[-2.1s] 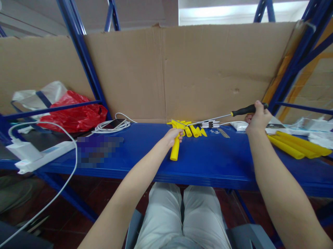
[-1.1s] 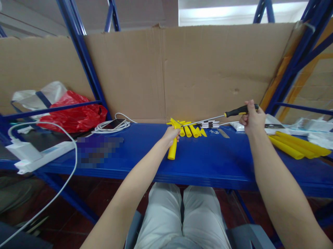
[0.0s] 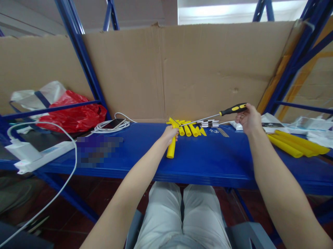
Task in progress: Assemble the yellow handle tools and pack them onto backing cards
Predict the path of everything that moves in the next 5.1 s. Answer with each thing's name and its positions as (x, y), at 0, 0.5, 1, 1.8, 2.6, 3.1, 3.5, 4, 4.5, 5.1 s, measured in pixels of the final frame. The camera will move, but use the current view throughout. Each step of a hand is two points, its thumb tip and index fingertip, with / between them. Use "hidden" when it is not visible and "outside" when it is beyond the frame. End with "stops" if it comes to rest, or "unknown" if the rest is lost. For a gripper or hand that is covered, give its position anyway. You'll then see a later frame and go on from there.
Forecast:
black and yellow screwdriver: (223, 113) (220, 115) (215, 114) (216, 116) (216, 116) (214, 113) (215, 115) (215, 114) (215, 115) (215, 112)
left hand: (180, 131)/(179, 129) (177, 128)/(178, 126) (175, 126)/(176, 124) stops
right hand: (246, 104)/(244, 107) (242, 104)/(238, 106) (238, 105)/(235, 109) (241, 101)/(236, 111) (236, 104)/(237, 112) (237, 103)/(235, 112) (236, 104)/(235, 112) (238, 102)/(236, 110) (236, 103)/(238, 111) (236, 102)/(238, 108)

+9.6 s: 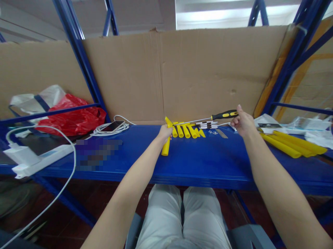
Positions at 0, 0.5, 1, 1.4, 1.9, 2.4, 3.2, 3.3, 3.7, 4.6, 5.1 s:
black and yellow screwdriver: (214, 117) (214, 116) (213, 116) (216, 116) (210, 123) (198, 130) (189, 138) stops
yellow T-shaped handle tool: (168, 138) (168, 138) (168, 138) (168, 137) (167, 138) (168, 137) (173, 143) (173, 143) (180, 137) (184, 135) (184, 136)
left hand: (173, 130)/(175, 128) (173, 130)/(175, 128) (173, 130)/(175, 128) (173, 129)/(175, 128) (174, 129)/(175, 127) (173, 129)/(176, 128) (183, 136)/(183, 127) (183, 137)/(185, 125) (182, 138)/(187, 129) stops
right hand: (236, 102)/(239, 114) (236, 103)/(238, 113) (234, 104)/(235, 112) (237, 103)/(240, 111) (226, 108)/(230, 113) (210, 125)/(214, 124) (205, 145)/(203, 139) (204, 145)/(203, 140) (201, 143)/(202, 140) (212, 134)/(209, 132) (211, 134)/(210, 136)

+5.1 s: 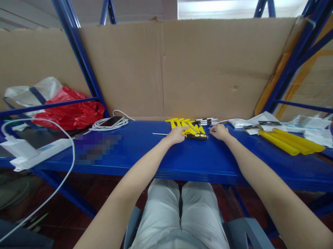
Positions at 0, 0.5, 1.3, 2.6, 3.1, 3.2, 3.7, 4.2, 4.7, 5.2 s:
left hand: (184, 135)/(188, 127) (184, 135)/(188, 127) (187, 134)/(192, 125) (186, 130)/(190, 121) (187, 135)/(194, 124) (186, 134)/(193, 124) (186, 130)/(184, 115) (190, 133)/(190, 119) stops

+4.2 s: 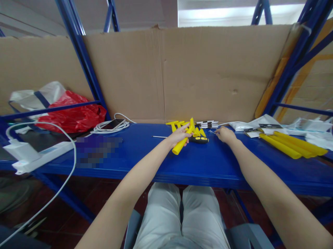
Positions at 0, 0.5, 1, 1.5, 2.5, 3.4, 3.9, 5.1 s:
right hand: (217, 133)/(214, 133) (217, 134)/(215, 136) (212, 135)/(211, 138) (213, 135)/(211, 137) (206, 127)/(205, 128) (198, 125)/(201, 121) (197, 125)/(197, 125) (199, 122)/(199, 123)

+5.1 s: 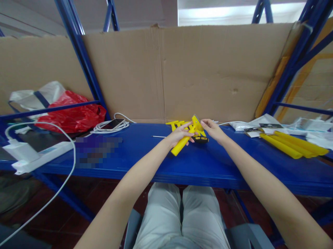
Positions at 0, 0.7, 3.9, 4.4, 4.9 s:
black and yellow screwdriver: (194, 138) (189, 138) hidden hidden (238, 115)
left hand: (194, 135)/(193, 121) (188, 130)/(183, 118) (189, 132)/(185, 122) stops
right hand: (199, 121)/(199, 123) (200, 144)/(203, 143) unknown

